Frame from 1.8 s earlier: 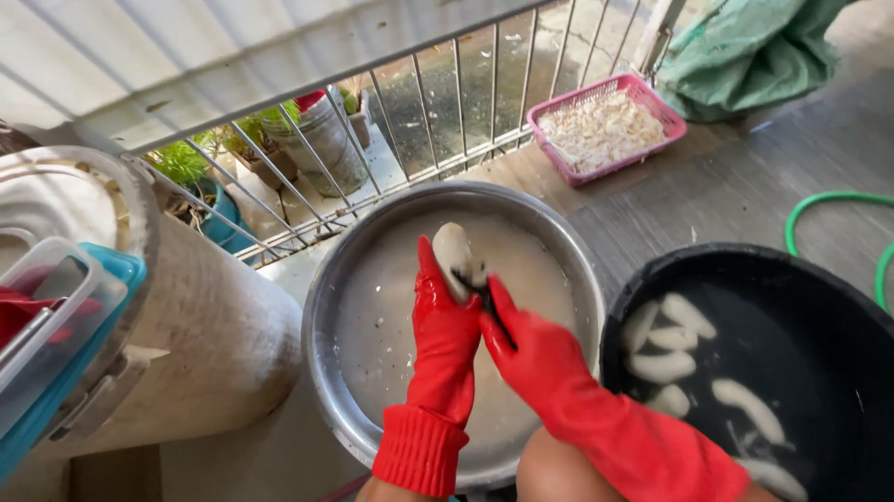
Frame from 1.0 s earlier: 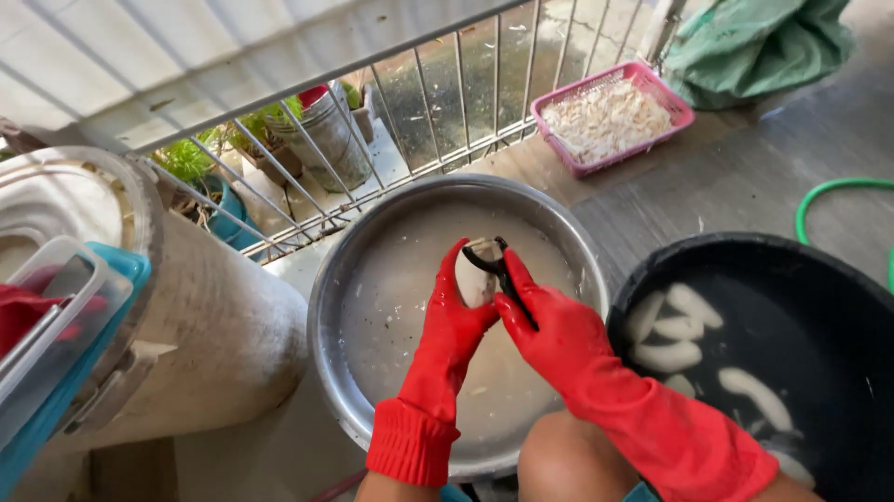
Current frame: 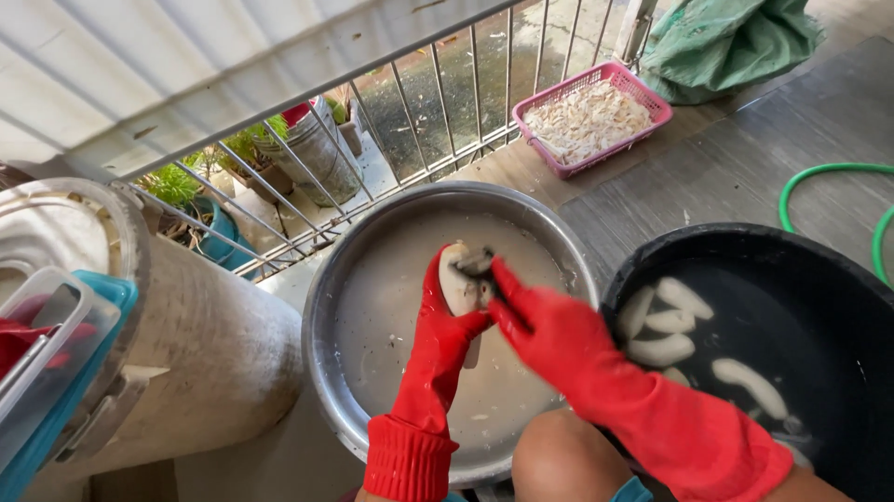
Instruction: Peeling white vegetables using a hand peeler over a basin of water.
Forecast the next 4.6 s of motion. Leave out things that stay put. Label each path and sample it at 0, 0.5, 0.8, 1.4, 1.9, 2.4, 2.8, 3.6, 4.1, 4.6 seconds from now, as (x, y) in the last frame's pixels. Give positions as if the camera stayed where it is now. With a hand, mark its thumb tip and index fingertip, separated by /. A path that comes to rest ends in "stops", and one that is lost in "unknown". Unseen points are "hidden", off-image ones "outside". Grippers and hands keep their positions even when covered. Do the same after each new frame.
white root vegetable: (462, 290) (450, 275) (451, 273) (454, 286) (458, 292) (451, 283) (427, 293) (478, 385) (467, 318) (463, 270)
black hand peeler: (493, 283) (491, 317) (478, 306) (493, 276) (487, 289) (494, 313) (525, 320) (523, 335) (492, 308) (486, 304)
left hand: (496, 316)/(441, 253) (476, 305)/(420, 238) (474, 311)/(419, 244) (498, 300)/(438, 234) (488, 315)/(450, 245) (476, 313)/(445, 242) (448, 294)/(429, 264) (483, 389)/(486, 362) (496, 340)/(482, 303) (493, 297)/(478, 250)
right hand: (499, 313)/(497, 266) (496, 337)/(492, 296) (486, 326)/(487, 284) (494, 305)/(496, 264) (491, 312)/(489, 269) (502, 343)/(494, 293) (530, 338)/(528, 309) (524, 348)/(528, 336) (494, 328)/(496, 303) (491, 323)/(490, 276)

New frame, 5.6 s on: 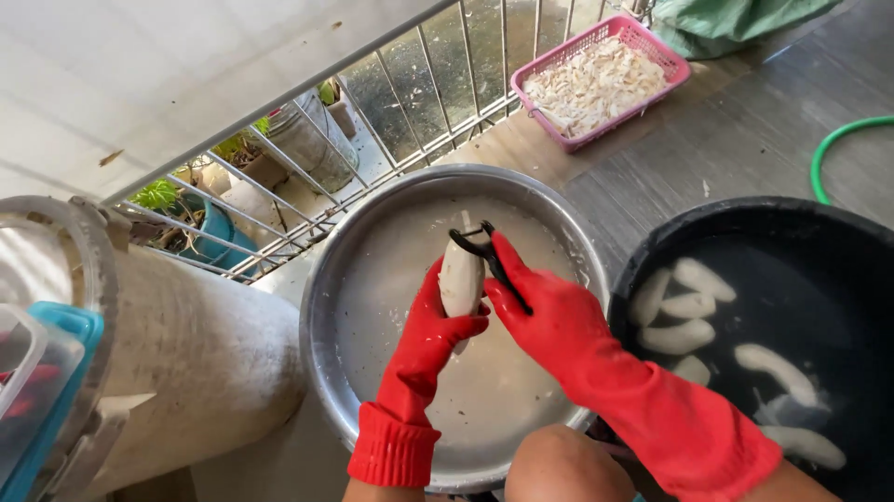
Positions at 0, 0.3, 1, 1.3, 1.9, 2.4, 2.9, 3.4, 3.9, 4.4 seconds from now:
white root vegetable: (461, 286) (468, 287) (467, 285) (456, 284) (479, 283) (455, 272) (443, 273) (441, 265) (436, 272) (432, 276)
black hand peeler: (492, 258) (518, 263) (505, 293) (499, 294) (509, 300) (492, 288) (479, 295) (486, 300) (478, 286) (469, 314)
left hand: (496, 329)/(466, 264) (483, 325)/(467, 257) (451, 310)/(460, 264) (450, 299)/(451, 260) (467, 307)/(468, 279) (471, 304)/(450, 254) (482, 327)/(463, 265) (481, 297)/(439, 251) (438, 273)/(437, 240) (418, 259)/(436, 251)
right hand: (495, 291)/(497, 242) (523, 302)/(522, 259) (516, 324)/(509, 286) (510, 335)/(505, 298) (524, 333)/(513, 277) (499, 318)/(497, 280) (486, 328)/(480, 286) (492, 333)/(487, 282) (483, 318)/(483, 288) (480, 343)/(480, 316)

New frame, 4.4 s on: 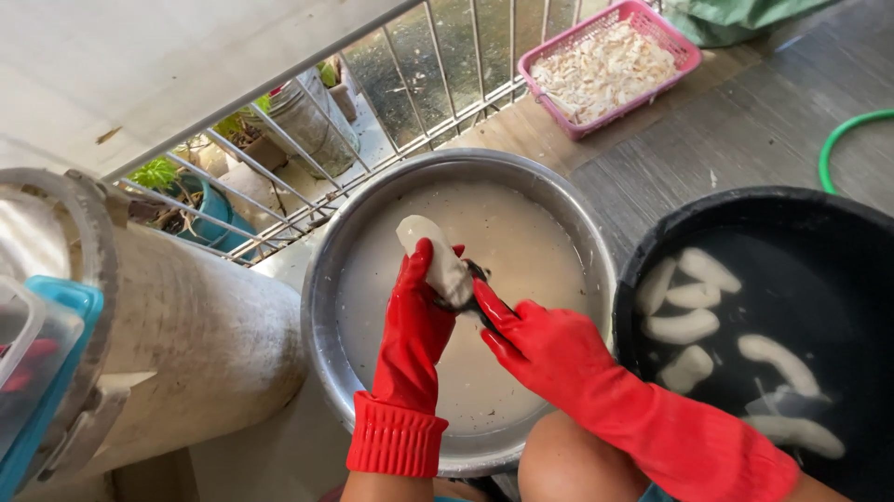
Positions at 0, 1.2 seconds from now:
white root vegetable: (437, 261) (404, 284)
black hand peeler: (475, 300) (542, 333)
left hand: (424, 243)/(440, 236) (418, 277)/(408, 273)
right hand: (486, 329)/(486, 302) (551, 354)/(543, 323)

